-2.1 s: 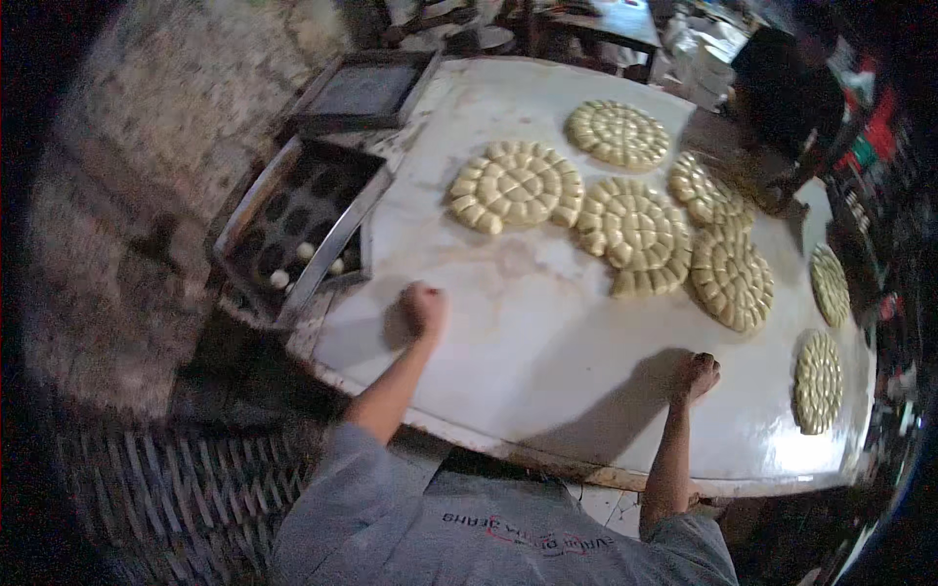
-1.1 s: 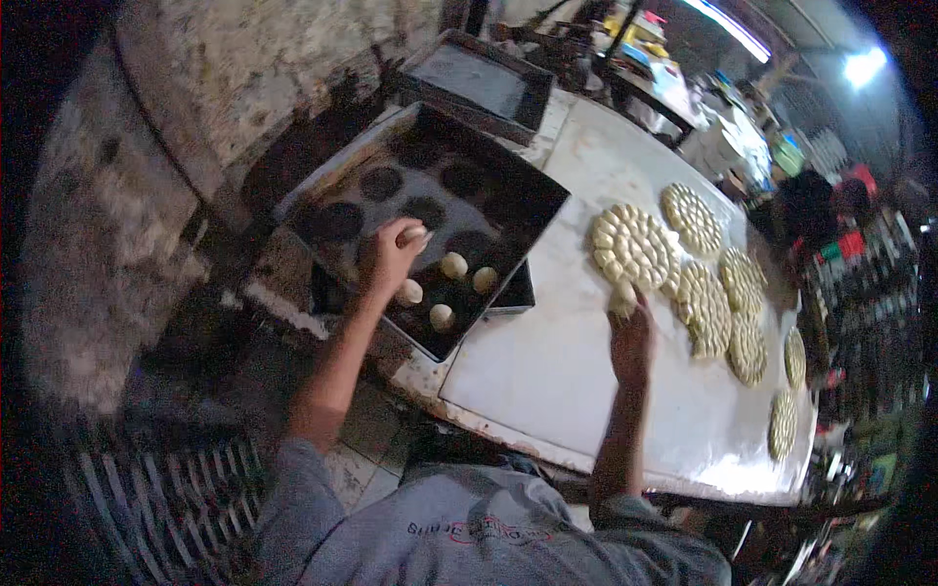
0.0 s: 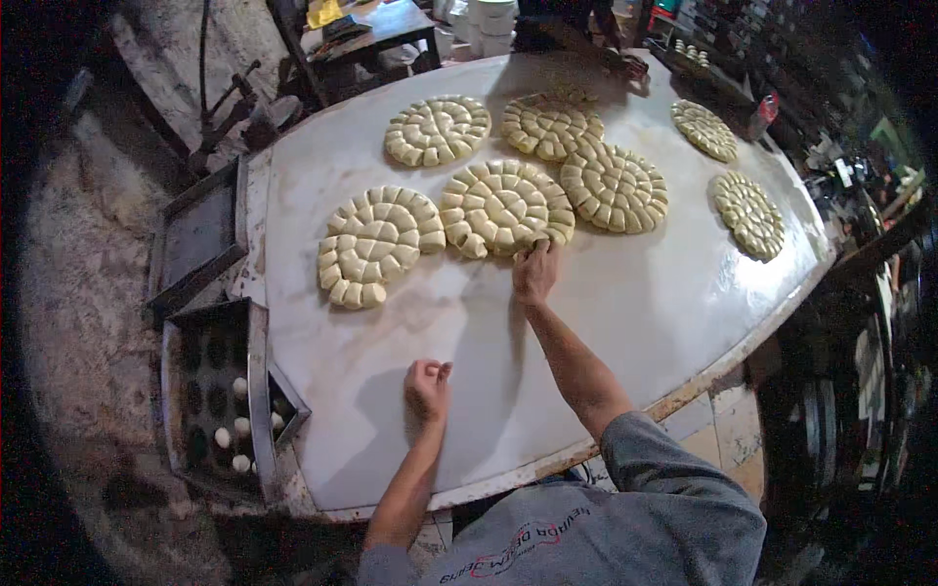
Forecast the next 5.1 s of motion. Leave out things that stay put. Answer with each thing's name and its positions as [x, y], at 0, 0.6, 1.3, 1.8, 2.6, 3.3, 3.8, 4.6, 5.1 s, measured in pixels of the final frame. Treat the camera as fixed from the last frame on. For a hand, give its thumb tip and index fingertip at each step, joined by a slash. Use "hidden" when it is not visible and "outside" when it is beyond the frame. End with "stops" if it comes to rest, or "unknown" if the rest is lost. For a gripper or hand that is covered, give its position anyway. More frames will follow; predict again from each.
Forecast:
pale dough ball: hidden [498, 371] [467, 436] [442, 371] [425, 457] [393, 444] [219, 463] stops
pale dough ball: hidden hidden [558, 332] [609, 304] [656, 359] [650, 320] [216, 434] [218, 444] [218, 444]
left hand: [448, 363]/[437, 371] [507, 424]/[487, 386] [469, 435]/[459, 428] [444, 354]/[445, 357] [429, 446]/[426, 448] [404, 432]/[396, 426] [225, 460]/[214, 449] [387, 427]/[386, 424] [422, 366]/[424, 362]
right hand: [526, 247]/[539, 241] [526, 399]/[521, 394] [554, 332]/[560, 336] [591, 303]/[599, 290] [647, 356]/[647, 350] [639, 308]/[646, 306] [234, 416]/[227, 395] [563, 306]/[571, 306] [547, 256]/[551, 257]

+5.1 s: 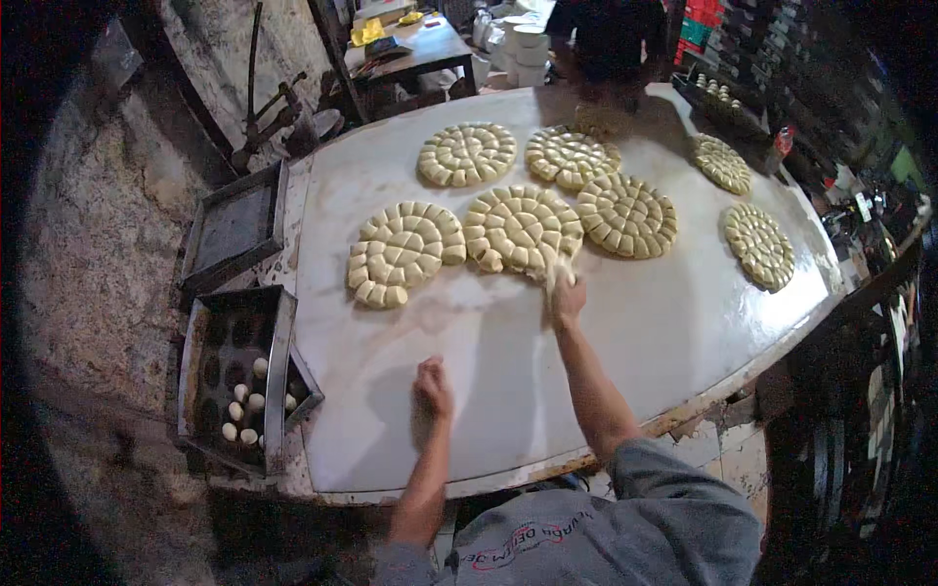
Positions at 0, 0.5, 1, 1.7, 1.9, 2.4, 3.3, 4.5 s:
pale dough ball: hidden [506, 409] [470, 374] [430, 445] [377, 395] [418, 479] [220, 405] [220, 405]
pale dough ball: [558, 272] [592, 360] [657, 321] [619, 371] [660, 343] [534, 388] [246, 361] [246, 361]
left hand: [437, 364]/[439, 361] [508, 408]/[508, 401] [486, 354]/[480, 355] [453, 415]/[448, 413] [383, 385]/[380, 387] [410, 490]/[418, 469] [356, 432]/[354, 427] [523, 371]/[526, 376]
right hand: [562, 274]/[566, 276] [602, 361]/[610, 353] [644, 313]/[656, 304] [612, 354]/[615, 347] [650, 334]/[656, 328] [533, 382]/[531, 369] [455, 344]/[460, 337] [558, 368]/[562, 355]

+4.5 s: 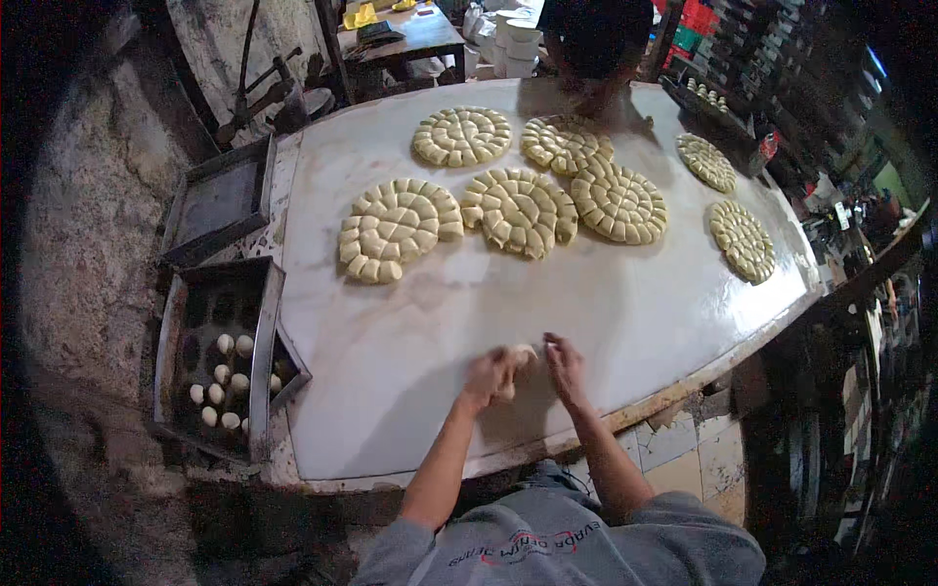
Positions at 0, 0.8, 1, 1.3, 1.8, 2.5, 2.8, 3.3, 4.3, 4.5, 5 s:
pale dough ball: [506, 378] [492, 363] [442, 406] [446, 355] [411, 370] [200, 371] stops
pale dough ball: [528, 353] [574, 341] [637, 357] [606, 302] [636, 312] [218, 299] [237, 325] stops
pale dough ball: hidden hidden hidden hidden hidden hidden hidden hidden [475, 413] [483, 413] [478, 355]
pale dough ball: hidden hidden hidden hidden hidden hidden hidden [572, 252] [496, 415] [577, 392] [617, 308]
left hand: [511, 354]/[514, 359] [510, 350]/[502, 350] [451, 400]/[443, 400] [454, 342]/[452, 344] [419, 361]/[410, 355] [191, 406]/[190, 383] [380, 439]/[373, 420] [384, 381]/[388, 396] [489, 405]/[481, 395] [489, 401]/[478, 402] [486, 339]/[482, 345]
right hand: [547, 349]/[550, 337] [564, 335]/[567, 327] [628, 356]/[628, 345] [598, 299]/[600, 293] [619, 304]/[631, 303] [211, 314]/[218, 283] [342, 273]/[354, 264] [569, 253]/[576, 252] [494, 430]/[488, 412] [574, 382]/[566, 386] [603, 301]/[611, 296]

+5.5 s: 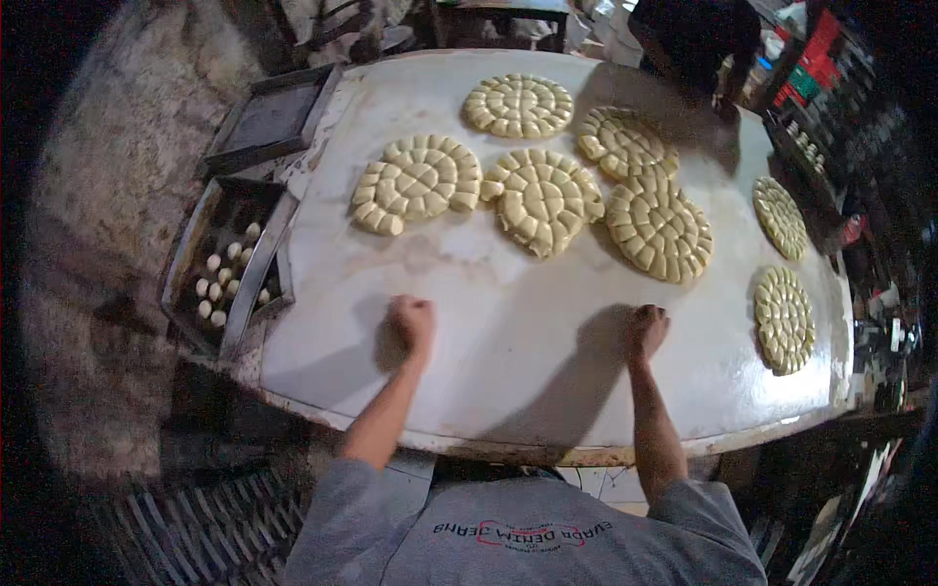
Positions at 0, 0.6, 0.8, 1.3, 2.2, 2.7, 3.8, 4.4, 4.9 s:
pale dough ball: [409, 316] [374, 325] [362, 365] [179, 312] [181, 326] stops
pale dough ball: [648, 325] [633, 345] [619, 366] [241, 274] [209, 263] stops
pale dough ball: hidden hidden hidden hidden hidden hidden [404, 398] [394, 370] [362, 353]
pale dough ball: hidden hidden hidden hidden hidden [581, 202] [586, 395] [621, 383] [632, 370]
left hand: [424, 312]/[423, 312] [386, 315]/[382, 313] [378, 366]/[376, 356] [185, 300]/[183, 301] [347, 353]/[346, 355] [335, 331]/[331, 338] [406, 406]/[397, 380] [403, 364]/[396, 361] [367, 344]/[363, 344]
right hand: [641, 316]/[644, 313] [627, 330]/[633, 330] [608, 350]/[621, 346] [231, 281]/[239, 256] [578, 319]/[582, 315] [565, 195]/[577, 187] [580, 397]/[595, 385] [610, 377]/[616, 367] [620, 358]/[623, 354]

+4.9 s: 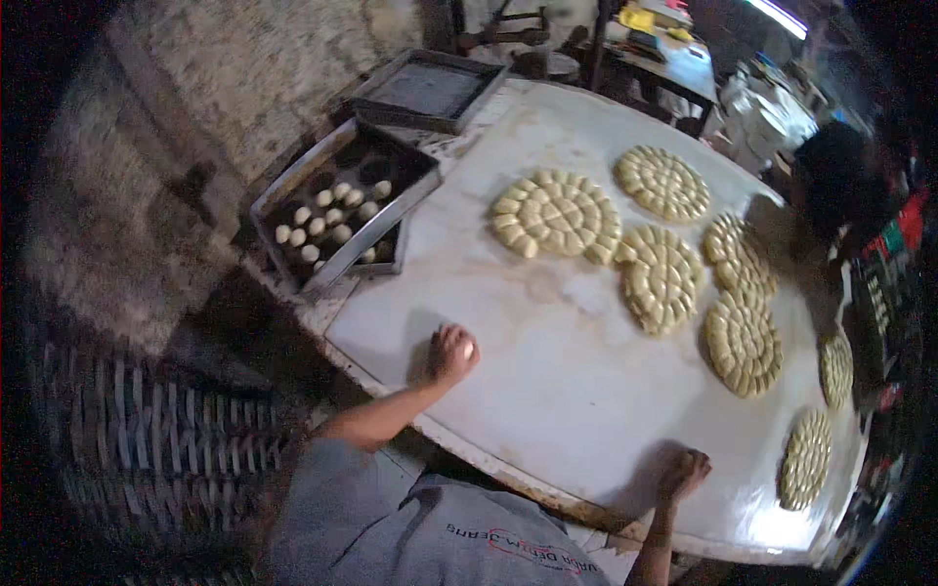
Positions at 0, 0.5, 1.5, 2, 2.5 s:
pale dough ball: [462, 350] [385, 253] [292, 215] stops
pale dough ball: [686, 469] [653, 466] [389, 217] hidden hidden
pale dough piece: [626, 249] [626, 249] [626, 249] [638, 245] [584, 323]
left hand: [472, 345]/[469, 343] [383, 244]/[387, 235] [488, 418]/[503, 393] [643, 247]/[633, 232] [575, 312]/[571, 309]
right hand: [682, 454]/[685, 451] [655, 445]/[661, 447] [644, 440]/[648, 440] [675, 418]/[678, 420] [652, 391]/[654, 394]

